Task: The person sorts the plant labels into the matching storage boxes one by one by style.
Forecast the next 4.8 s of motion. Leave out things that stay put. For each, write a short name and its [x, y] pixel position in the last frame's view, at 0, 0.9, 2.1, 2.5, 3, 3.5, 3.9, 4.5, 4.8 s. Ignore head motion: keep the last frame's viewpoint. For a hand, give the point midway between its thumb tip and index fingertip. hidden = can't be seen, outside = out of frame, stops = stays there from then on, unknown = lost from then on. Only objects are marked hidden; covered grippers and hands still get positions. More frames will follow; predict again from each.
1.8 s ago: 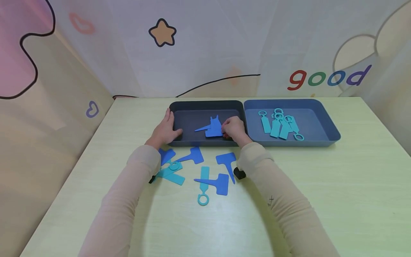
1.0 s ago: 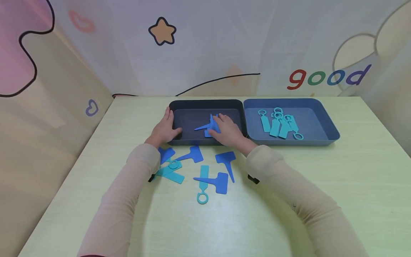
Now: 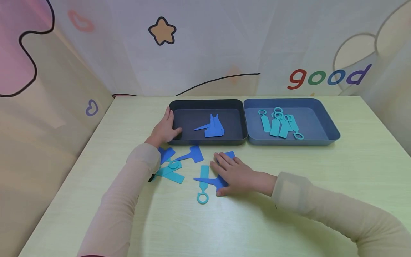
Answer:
blue T-shaped plant label: [217, 183] [219, 184] [220, 186] [214, 161] [212, 127] [212, 123] [212, 124] [212, 129] [213, 130]
right hand: [215, 175] [220, 181] [226, 172] [221, 152] [221, 124] [223, 122] [223, 123] [222, 126] [223, 127]

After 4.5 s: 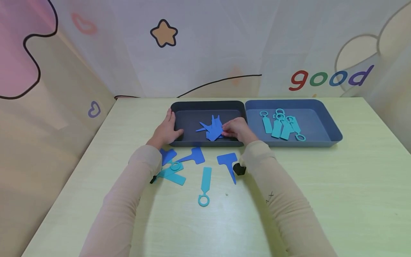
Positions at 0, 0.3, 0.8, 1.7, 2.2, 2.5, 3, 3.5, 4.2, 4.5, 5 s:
blue T-shaped plant label: [228, 161] [228, 161] [228, 161] [228, 161] [228, 161] [226, 162] [227, 163] [231, 166] [234, 167] [235, 166] [237, 165]
right hand: [224, 127] [224, 129] [224, 124] [217, 146] [219, 166] [221, 168] [225, 168] [230, 170] [230, 170] [231, 167] [235, 165]

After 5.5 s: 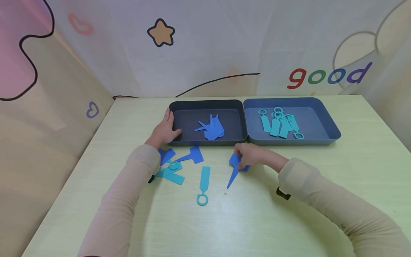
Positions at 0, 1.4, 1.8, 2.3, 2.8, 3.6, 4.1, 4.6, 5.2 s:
blue T-shaped plant label: [237, 165] [220, 120] [219, 119] [218, 121] [218, 125] stops
right hand: [237, 161] [228, 120] [227, 119] [225, 120] [226, 122] [225, 124] [221, 121] [208, 123] [200, 162]

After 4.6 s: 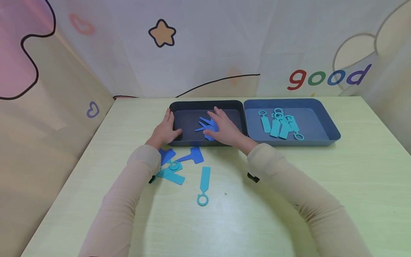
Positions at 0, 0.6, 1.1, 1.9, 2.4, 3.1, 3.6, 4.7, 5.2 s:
teal ring-top plant tag: [205, 183] [205, 183] [205, 183] [207, 185] [208, 185] [212, 175] [223, 147] [277, 117] [284, 121]
right hand: [209, 123] [200, 162] [206, 178] [211, 180] [211, 179] [216, 171] [224, 144] [276, 115] [283, 119]

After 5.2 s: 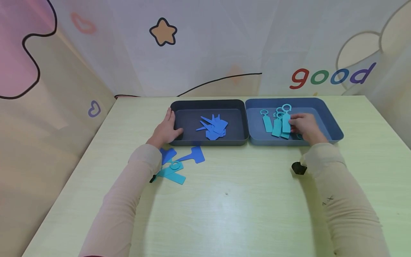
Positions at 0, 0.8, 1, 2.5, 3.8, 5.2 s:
blue T-shaped plant label: [195, 156] [195, 156] [195, 156] [195, 156] [195, 156] [202, 165]
right hand: [286, 119] [287, 124] [288, 124] [256, 111] [195, 159] [203, 163]

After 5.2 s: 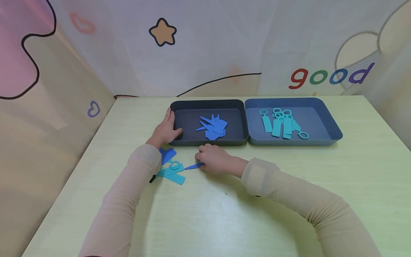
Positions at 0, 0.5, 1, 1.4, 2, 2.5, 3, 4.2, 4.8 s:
blue T-shaped plant label: [202, 165] [207, 168] [208, 170] [213, 169] [209, 143] [216, 127] [221, 126] [220, 131] [220, 131]
right hand: [202, 163] [207, 165] [209, 167] [209, 162] [209, 136] [218, 119] [225, 122] [226, 124] [258, 108]

